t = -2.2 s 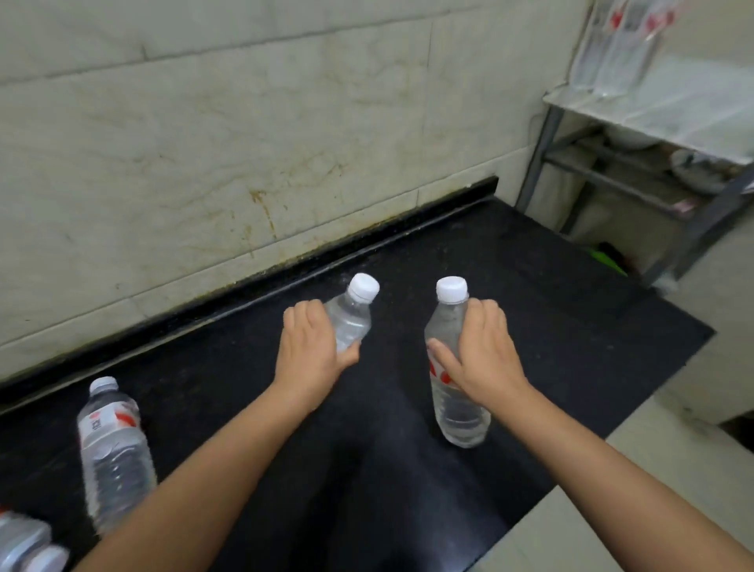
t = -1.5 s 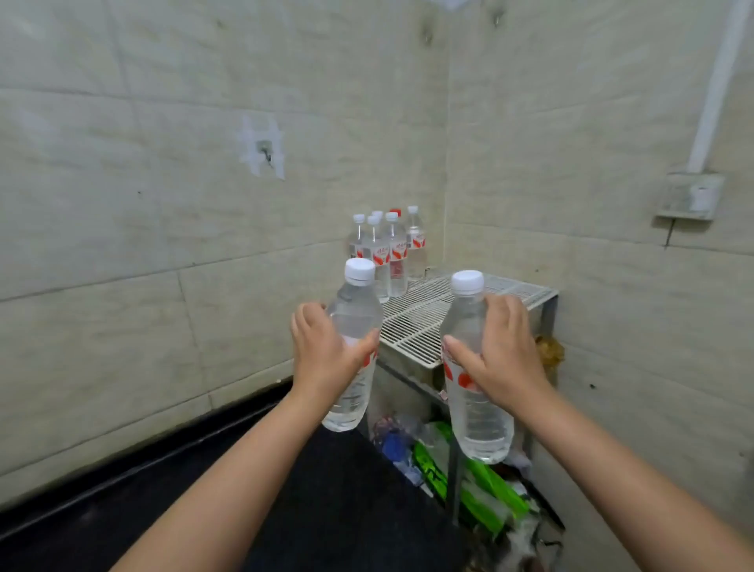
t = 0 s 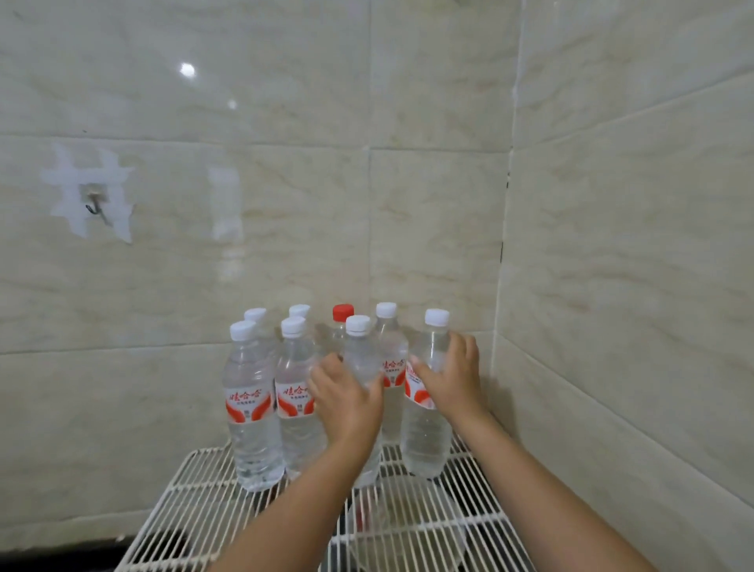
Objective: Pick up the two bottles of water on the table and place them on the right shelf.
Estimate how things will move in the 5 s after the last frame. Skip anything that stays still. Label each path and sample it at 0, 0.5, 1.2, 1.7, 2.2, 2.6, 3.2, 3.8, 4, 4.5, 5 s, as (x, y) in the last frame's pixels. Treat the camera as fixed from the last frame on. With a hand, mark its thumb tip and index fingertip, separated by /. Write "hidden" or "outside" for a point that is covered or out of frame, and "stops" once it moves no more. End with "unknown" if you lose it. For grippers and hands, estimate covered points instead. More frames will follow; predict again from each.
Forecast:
clear water bottle with white cap: (359, 401) (349, 414) (354, 401) (368, 407) (351, 416) (357, 410) (342, 403) (346, 404) (345, 402) (345, 402) hidden
clear water bottle with white cap: (429, 395) (417, 399) (422, 406) (427, 411) (424, 414) (427, 413) (392, 400) (395, 397) (396, 399) (395, 388) hidden
left hand: (382, 369)/(335, 355) (359, 332)/(324, 316) (355, 337)/(355, 309) (382, 327)/(378, 309) (375, 342)/(370, 315) (373, 340)/(379, 313) (350, 327)/(349, 318) (357, 336)/(357, 304) (346, 344)/(350, 294) (262, 463)/(267, 407) unknown
right hand: (411, 357)/(438, 334) (409, 346)/(430, 311) (407, 340)/(411, 325) (419, 342)/(433, 349) (404, 334)/(424, 334) (415, 334)/(426, 334) (380, 333)/(388, 317) (386, 329)/(390, 305) (389, 334)/(396, 310) (347, 435)/(342, 390) outside

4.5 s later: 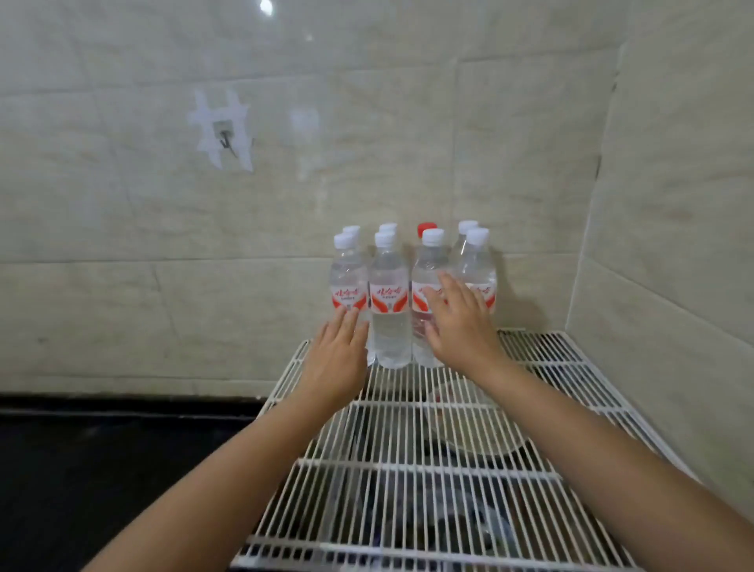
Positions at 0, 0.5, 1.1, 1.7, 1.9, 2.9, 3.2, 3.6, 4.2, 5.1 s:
left hand: (365, 337)/(367, 298) outside unknown
right hand: (432, 324)/(428, 290) (8, 537)/(34, 474) outside outside outside outside outside outside outside unknown

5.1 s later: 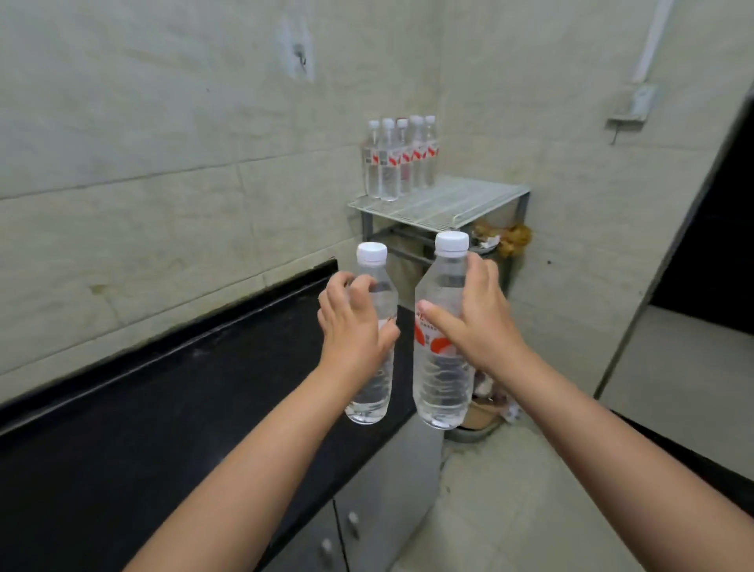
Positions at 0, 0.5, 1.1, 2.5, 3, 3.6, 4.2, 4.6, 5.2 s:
clear water bottle with white cap: (371, 335) (448, 186) (430, 150) (411, 163) (410, 162) (420, 163) stops
clear water bottle with white cap: (445, 333) (512, 186) (461, 146) (437, 158) (436, 157) (435, 158) (430, 160) (426, 156) (432, 153)
left hand: (394, 316)/(375, 281) (465, 170)/(458, 140) (438, 134)/(427, 109) (410, 130)/(401, 127) (409, 127)/(394, 126) (420, 130)/(405, 126) (419, 127)/(405, 126) (411, 125)/(398, 120) (405, 131)/(396, 120)
right hand: (418, 298)/(453, 247) (494, 153)/(519, 118) (451, 127)/(461, 112) (428, 130)/(432, 131) (430, 130)/(419, 128) (428, 130)/(415, 119) (423, 132)/(412, 124) (416, 127)/(408, 117) (422, 126)/(416, 115)

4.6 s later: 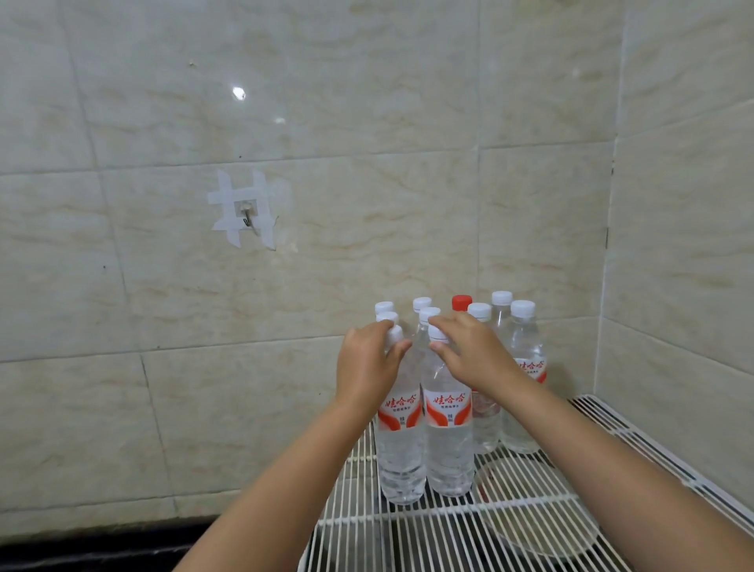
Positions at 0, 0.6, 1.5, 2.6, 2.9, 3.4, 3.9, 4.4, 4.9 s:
clear water bottle with white cap: (399, 415) (385, 394) stops
left hand: (407, 335)/(390, 318) (369, 352)/(368, 322) unknown

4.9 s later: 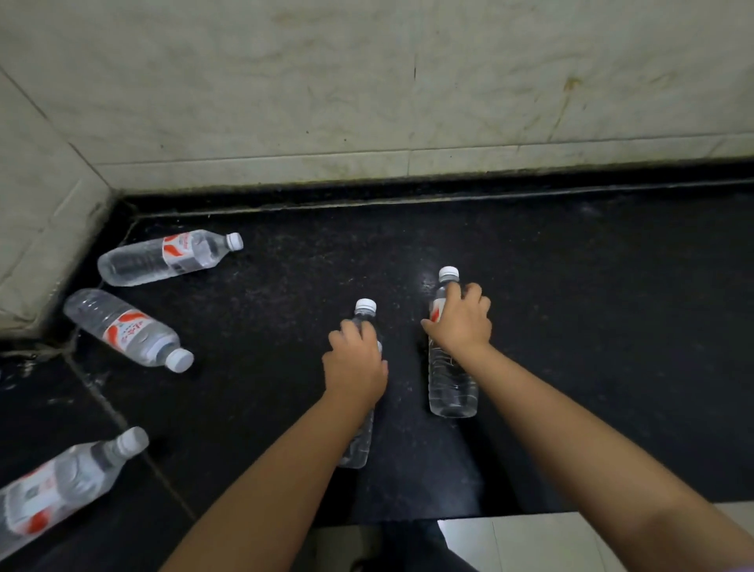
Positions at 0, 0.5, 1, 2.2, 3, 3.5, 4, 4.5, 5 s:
clear water bottle with white cap: (358, 383) (363, 384) (721, 418) outside outside outside outside outside outside
clear water bottle with white cap: (451, 344) (476, 368) outside outside outside outside outside outside outside
left hand: (387, 352)/(363, 321) (393, 354)/(379, 316) outside outside outside outside outside outside outside
right hand: (422, 321)/(450, 284) (455, 336)/(483, 301) outside unknown

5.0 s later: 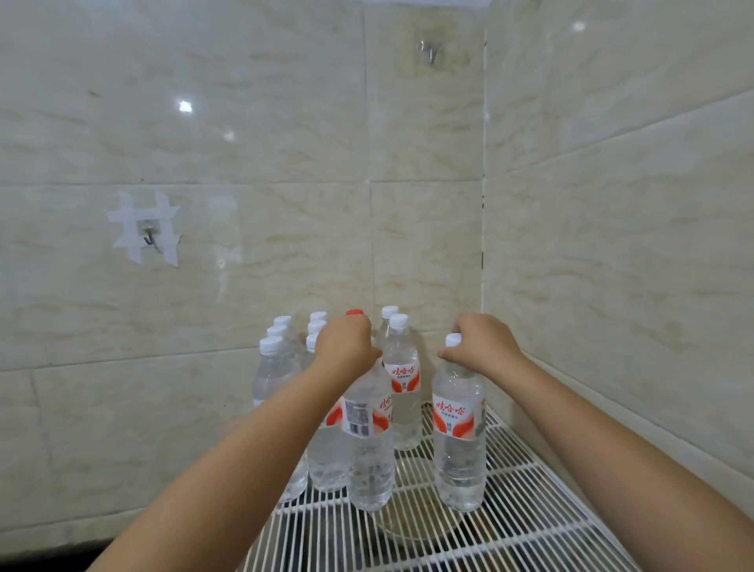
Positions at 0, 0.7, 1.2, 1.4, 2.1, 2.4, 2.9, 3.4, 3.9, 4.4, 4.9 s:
clear water bottle with white cap: (368, 422) (366, 403) (370, 402) (370, 402) hidden hidden hidden hidden hidden hidden hidden
clear water bottle with white cap: (458, 422) (407, 401) (412, 398) (412, 398) hidden hidden hidden hidden hidden hidden hidden
left hand: (377, 344)/(364, 336) (365, 337)/(363, 328) (350, 331)/(357, 313) (272, 379)/(279, 345) unknown
right hand: (437, 347)/(455, 343) (387, 340)/(390, 336) (389, 339)/(399, 305) (361, 365)/(362, 339) unknown

